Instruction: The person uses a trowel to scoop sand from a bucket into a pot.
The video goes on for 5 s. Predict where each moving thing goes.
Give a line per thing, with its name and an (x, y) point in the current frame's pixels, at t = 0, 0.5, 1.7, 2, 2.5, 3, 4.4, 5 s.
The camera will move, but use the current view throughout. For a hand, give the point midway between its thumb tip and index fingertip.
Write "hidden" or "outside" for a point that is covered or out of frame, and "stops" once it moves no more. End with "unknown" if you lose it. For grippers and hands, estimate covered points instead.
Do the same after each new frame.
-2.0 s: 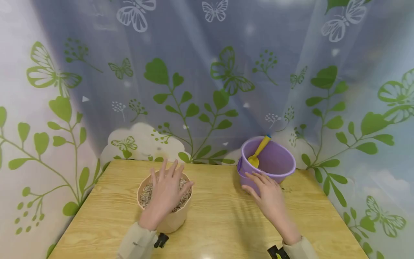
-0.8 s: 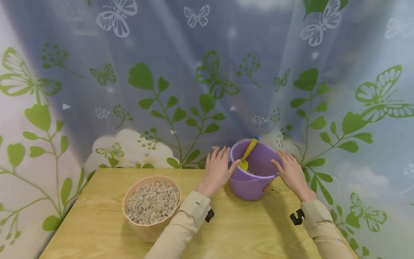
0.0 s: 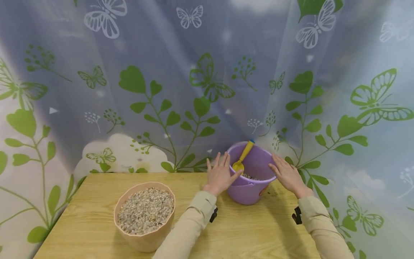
purple plastic bucket: (250, 173) (250, 174) (246, 181) (245, 182) (244, 184) (243, 185) (238, 192) (235, 194)
yellow toy trowel with blue tip: (243, 158) (242, 158) (239, 164) (238, 165) (238, 166) (237, 168) (230, 175) (227, 177)
left hand: (234, 161) (233, 161) (229, 166) (228, 166) (226, 168) (225, 170) (217, 176) unknown
right hand: (268, 158) (267, 160) (265, 167) unknown

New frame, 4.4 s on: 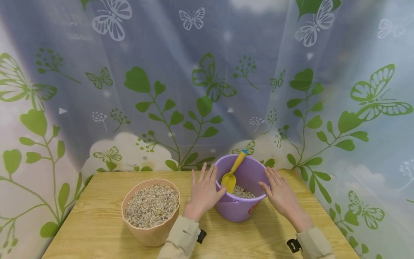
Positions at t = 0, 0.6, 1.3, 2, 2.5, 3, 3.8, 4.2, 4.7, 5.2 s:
purple plastic bucket: (241, 188) (238, 190) (235, 192) (232, 194) (230, 196) (227, 197) (225, 198) (223, 199) (222, 200) (219, 202)
yellow toy trowel with blue tip: (233, 171) (230, 173) (228, 176) (225, 178) (222, 179) (221, 179) (218, 180) (218, 181) (215, 182) (212, 184)

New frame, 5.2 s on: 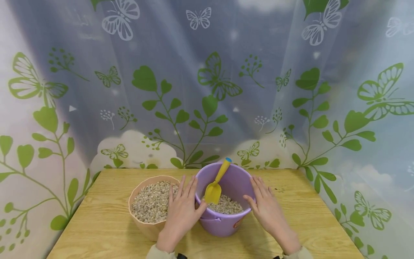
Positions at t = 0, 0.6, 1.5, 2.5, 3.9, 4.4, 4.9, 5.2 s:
yellow toy trowel with blue tip: (217, 181) (215, 183) (213, 187) (212, 188) (213, 189) (214, 189) (210, 188) (208, 189)

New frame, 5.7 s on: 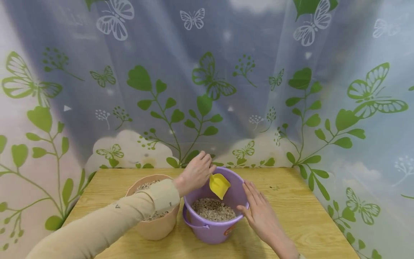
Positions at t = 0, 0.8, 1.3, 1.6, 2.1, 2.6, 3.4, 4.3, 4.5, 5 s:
yellow toy trowel with blue tip: (212, 178) (211, 182) (207, 182) (205, 183) (201, 191) (205, 200) (216, 196) (205, 184) (202, 184) (193, 186)
left hand: (209, 167) (205, 174) (203, 176) (202, 175) (198, 180) (204, 192) (210, 189) (196, 178) (193, 179) (184, 181)

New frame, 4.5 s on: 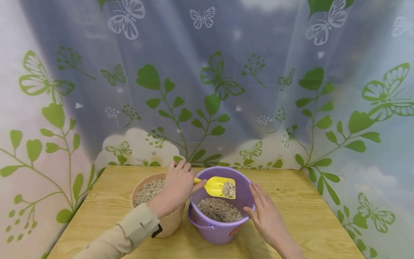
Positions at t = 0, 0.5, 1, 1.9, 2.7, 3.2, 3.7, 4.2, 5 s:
yellow toy trowel with blue tip: (208, 184) (200, 185) (172, 180) (153, 189) (140, 189) (126, 183) (157, 177) (185, 177) (202, 187)
left hand: (199, 179) (191, 180) (164, 177) (149, 183) (138, 181) (123, 174) (149, 171) (176, 170) (201, 173)

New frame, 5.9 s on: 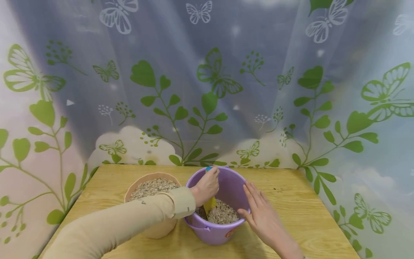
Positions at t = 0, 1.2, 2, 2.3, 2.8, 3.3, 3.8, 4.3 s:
yellow toy trowel with blue tip: (209, 194) (215, 202) (211, 191) (207, 192) (202, 194) (195, 194) (194, 193) (179, 188)
left hand: (211, 182) (215, 193) (203, 184) (199, 185) (194, 185) (188, 186) (187, 185) (171, 181)

